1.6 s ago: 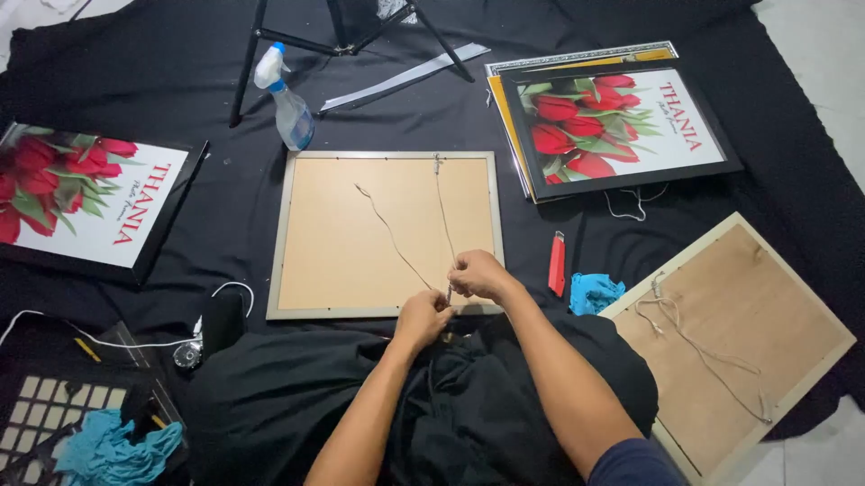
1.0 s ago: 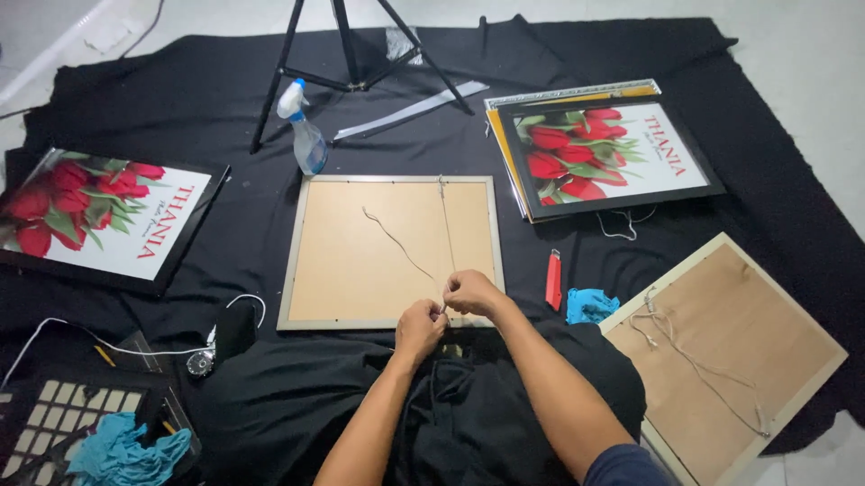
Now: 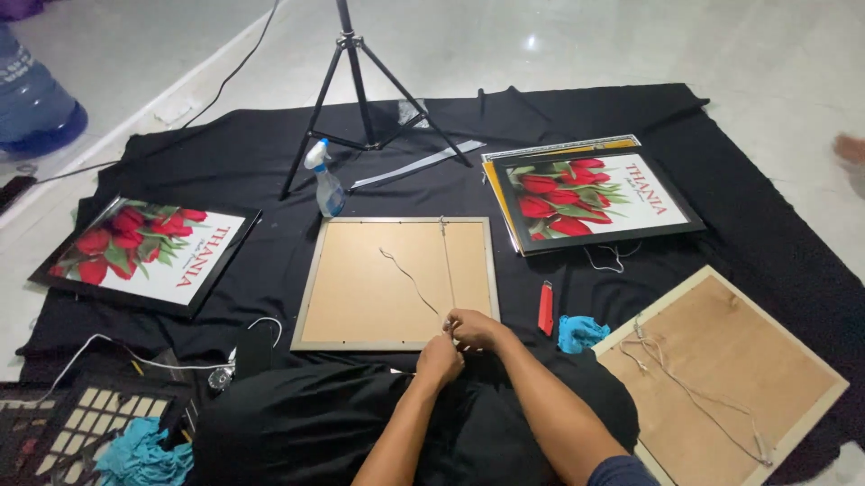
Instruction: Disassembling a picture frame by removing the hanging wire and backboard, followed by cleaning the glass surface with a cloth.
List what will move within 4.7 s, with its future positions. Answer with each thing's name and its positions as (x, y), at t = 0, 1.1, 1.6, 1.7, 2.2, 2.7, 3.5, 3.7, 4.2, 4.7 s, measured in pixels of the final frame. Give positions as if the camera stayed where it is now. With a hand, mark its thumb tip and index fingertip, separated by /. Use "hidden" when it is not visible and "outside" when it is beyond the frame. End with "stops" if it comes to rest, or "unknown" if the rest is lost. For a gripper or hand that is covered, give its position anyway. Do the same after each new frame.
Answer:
left hand: (458, 353)/(450, 349) (392, 288)/(398, 294) (436, 336)/(434, 327) (443, 331)/(442, 328) (452, 335)/(448, 338) (408, 276)/(410, 283) (458, 341)/(453, 345) (455, 336)/(449, 341) (423, 296)/(426, 300) (432, 306)/(433, 300)
right hand: (455, 334)/(447, 326) (460, 328)/(460, 328) stops

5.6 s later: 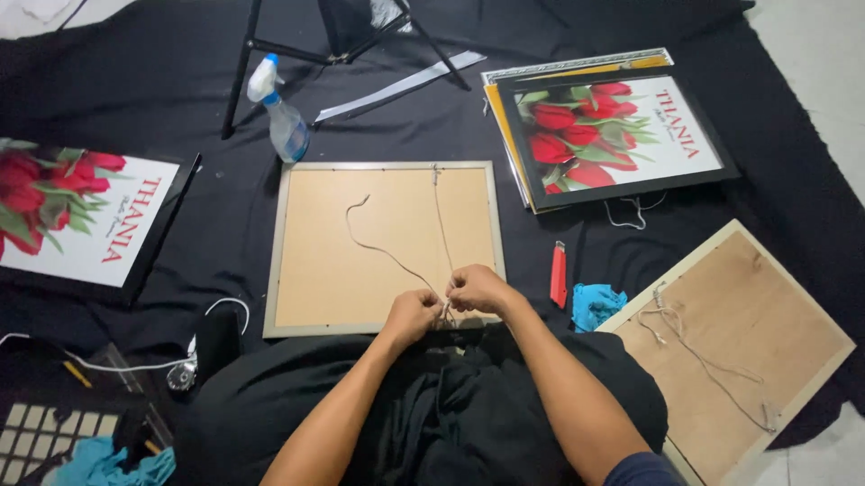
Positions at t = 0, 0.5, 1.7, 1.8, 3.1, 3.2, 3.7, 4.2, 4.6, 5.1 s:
left hand: (440, 309)/(440, 311) (445, 312)/(437, 317) (441, 310)/(437, 313) (443, 309)/(438, 313) (442, 311)/(440, 310) (440, 310)/(440, 311) (441, 301)/(438, 307) (447, 306)/(451, 310) (429, 306)/(429, 293) (395, 272)/(369, 262)
right hand: (454, 299)/(454, 301) (452, 303)/(452, 305) (446, 302)/(450, 304) (444, 301)/(450, 305) (453, 294)/(441, 288) (451, 303)/(436, 292) (449, 305)/(470, 311) (449, 276)/(454, 281) (444, 299)/(446, 302) (450, 293)/(450, 296)

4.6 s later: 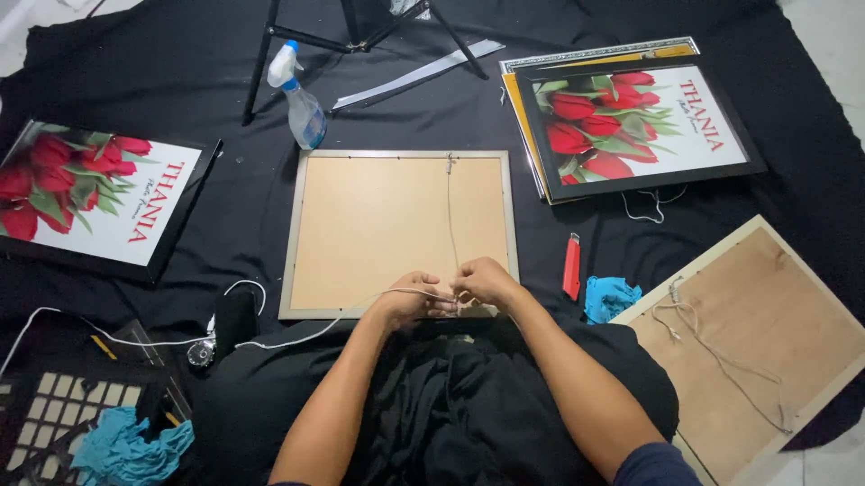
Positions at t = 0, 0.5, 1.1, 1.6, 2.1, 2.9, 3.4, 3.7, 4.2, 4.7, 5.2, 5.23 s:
thin beige hanging cord: (453, 297) (446, 299) (449, 287) (450, 289) (448, 287) (449, 287) (442, 279) (447, 288) (435, 283) stops
left hand: (439, 293)/(439, 281) (405, 258)/(380, 248) (452, 303)/(447, 298) (449, 300)/(441, 305) (312, 216)/(298, 195) (455, 301)/(448, 303) (451, 293)/(444, 295) (451, 302)/(445, 301) (461, 305)/(459, 296) (456, 308)/(462, 300) (440, 302)/(439, 300) (441, 301)/(439, 300)
right hand: (454, 287)/(455, 289) (460, 281)/(460, 284) (456, 277)/(457, 281) (458, 272)/(458, 279) (460, 268)/(462, 277) (456, 270)/(456, 276) (451, 282)/(453, 279) (454, 285)/(457, 285) (459, 288)/(466, 277) (453, 298)/(461, 287) (442, 295)/(452, 288) (442, 293)/(450, 288)

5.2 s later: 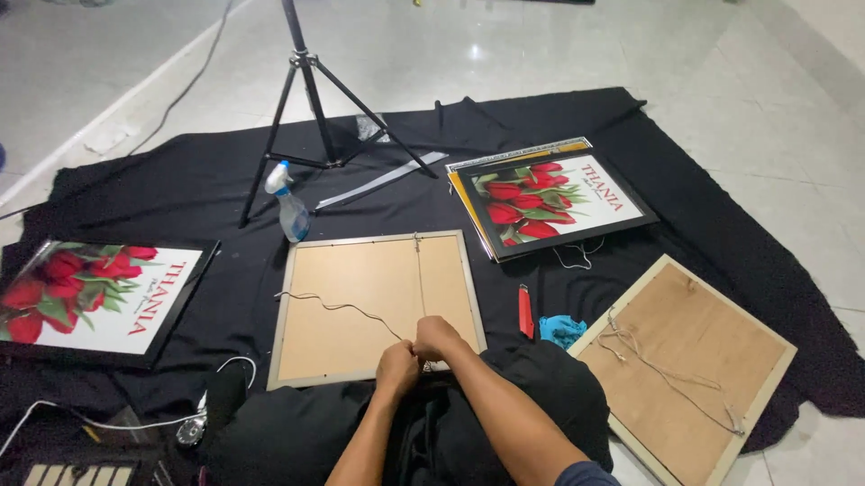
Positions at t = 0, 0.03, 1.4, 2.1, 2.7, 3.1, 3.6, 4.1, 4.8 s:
left hand: (417, 358)/(417, 359) (417, 358)/(416, 358) (422, 358)/(419, 364) (423, 346)/(421, 361) (316, 298)/(304, 277) (431, 353)/(427, 357) (421, 352)/(421, 362) (424, 357)/(422, 366) (426, 358)/(425, 366)
right hand: (417, 350)/(426, 344) (417, 348)/(425, 344) (424, 334)/(429, 338) (424, 337)/(423, 337) (429, 327)/(426, 327) (431, 328)/(429, 326) (428, 343)/(428, 343) stops

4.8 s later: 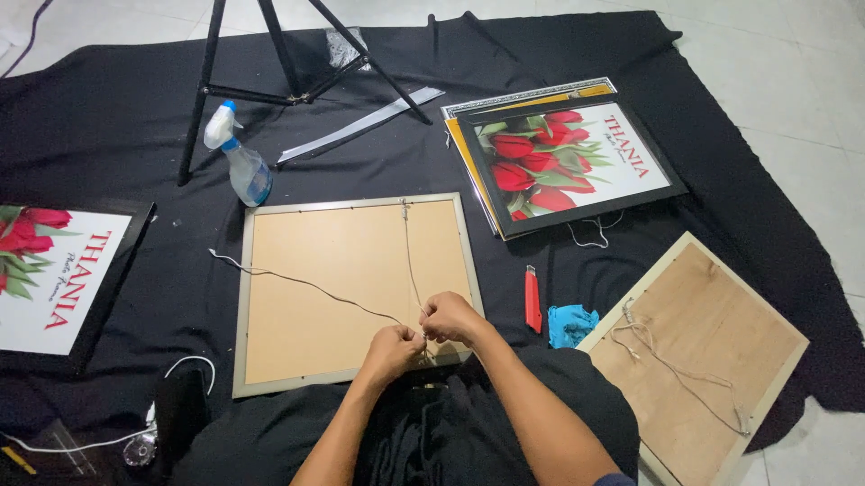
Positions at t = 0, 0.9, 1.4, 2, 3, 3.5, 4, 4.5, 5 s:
thin beige hanging cord: (404, 324) (385, 314) (389, 318) (394, 318) (400, 315) (388, 321) (376, 324) (378, 315) (376, 325)
left hand: (420, 346)/(418, 353) (405, 315)/(401, 316) (422, 340)/(412, 343) (341, 287)/(331, 272) (284, 282)/(282, 289) (433, 336)/(423, 335) (420, 331)/(416, 339) (224, 292)/(213, 283) (427, 331)/(421, 333)
right hand: (429, 332)/(425, 328) (423, 329)/(423, 329) (430, 326)/(429, 325) (430, 316)/(431, 320) (436, 313)/(439, 318) (423, 311)/(432, 318) (426, 314)/(424, 312) (435, 309)/(428, 308) (424, 308)/(421, 306)

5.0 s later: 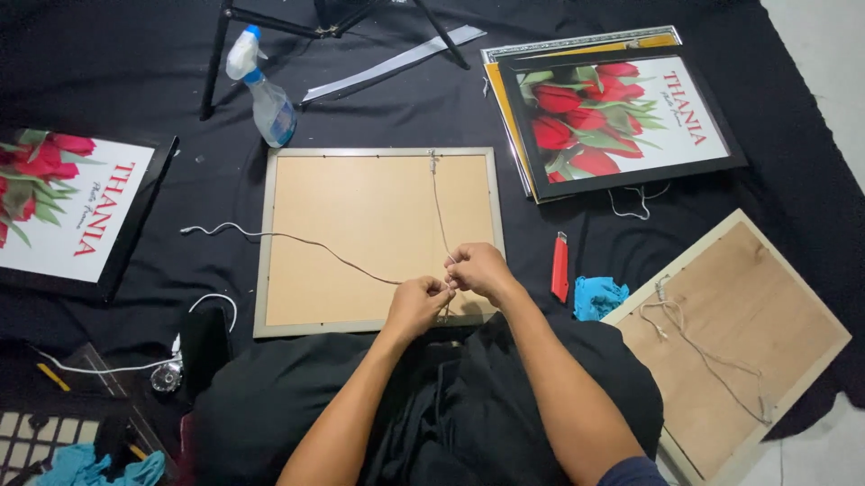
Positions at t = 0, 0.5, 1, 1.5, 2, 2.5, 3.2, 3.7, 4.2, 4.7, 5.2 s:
thin beige hanging cord: (400, 283) (396, 287) (395, 283) (420, 274) (426, 271) (427, 267) (409, 276) (419, 272) (414, 269) (412, 278) (414, 279)
left hand: (451, 295)/(444, 296) (445, 299)/(440, 306) (442, 299)/(438, 302) (346, 248)/(345, 249) (295, 225)/(224, 198) (448, 297)/(443, 298) (257, 238)/(275, 241) (401, 271)/(386, 257) (438, 296)/(434, 297) (290, 245)/(287, 251) (374, 260)/(360, 240)
right hand: (450, 271)/(447, 268) (444, 279)/(447, 276) (449, 287)/(450, 287) (455, 276)/(456, 279) (460, 270)/(460, 270) (452, 267)/(451, 268) (460, 264)/(459, 264) (458, 265)/(456, 263) (456, 264)/(455, 262) (457, 265)/(456, 265) (459, 260)/(458, 258)

